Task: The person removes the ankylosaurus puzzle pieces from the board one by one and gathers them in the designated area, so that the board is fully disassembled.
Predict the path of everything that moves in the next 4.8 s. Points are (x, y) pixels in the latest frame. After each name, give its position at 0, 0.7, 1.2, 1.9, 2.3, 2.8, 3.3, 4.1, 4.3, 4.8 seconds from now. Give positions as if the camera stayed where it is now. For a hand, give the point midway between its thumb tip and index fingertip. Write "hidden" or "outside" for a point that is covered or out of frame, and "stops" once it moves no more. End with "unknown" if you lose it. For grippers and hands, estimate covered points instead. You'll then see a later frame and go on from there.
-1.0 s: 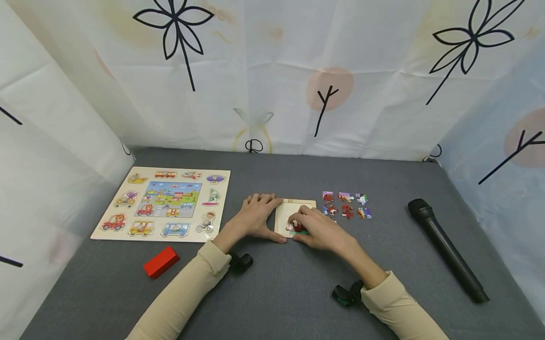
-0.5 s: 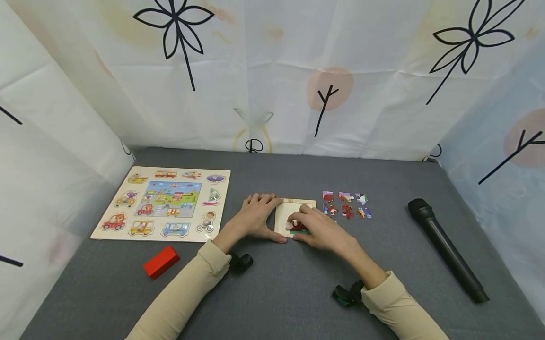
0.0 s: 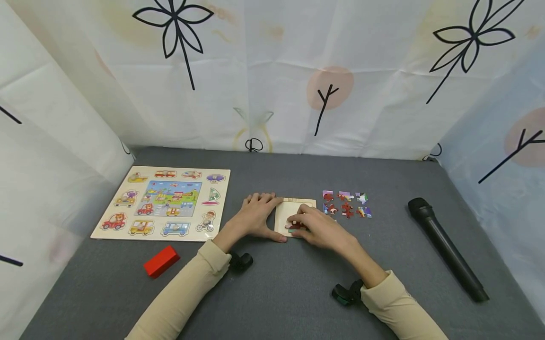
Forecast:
red and green jigsaw edge piece: (295, 226) (294, 224) (318, 216) (347, 223) (349, 223) stops
right hand: (289, 231) (289, 229) (312, 220) (340, 227) (345, 226) (344, 227) (342, 221) (305, 218) (298, 224) (300, 235)

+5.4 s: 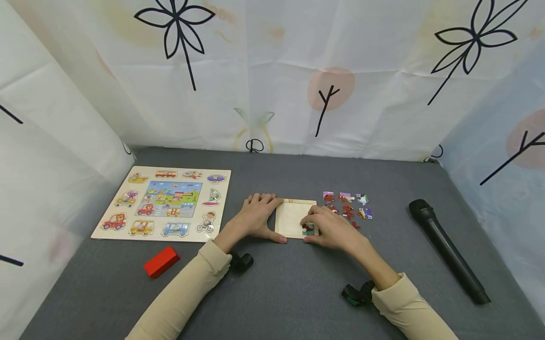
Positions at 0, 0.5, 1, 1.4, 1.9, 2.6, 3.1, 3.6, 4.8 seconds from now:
teal and red jigsaw corner piece: (308, 229) (308, 228) (307, 229) (307, 228) (306, 228) (311, 221) (343, 214) (369, 223) (369, 228)
right hand: (302, 236) (302, 235) (300, 236) (303, 235) (300, 233) (307, 227) (338, 219) (364, 230) (365, 234)

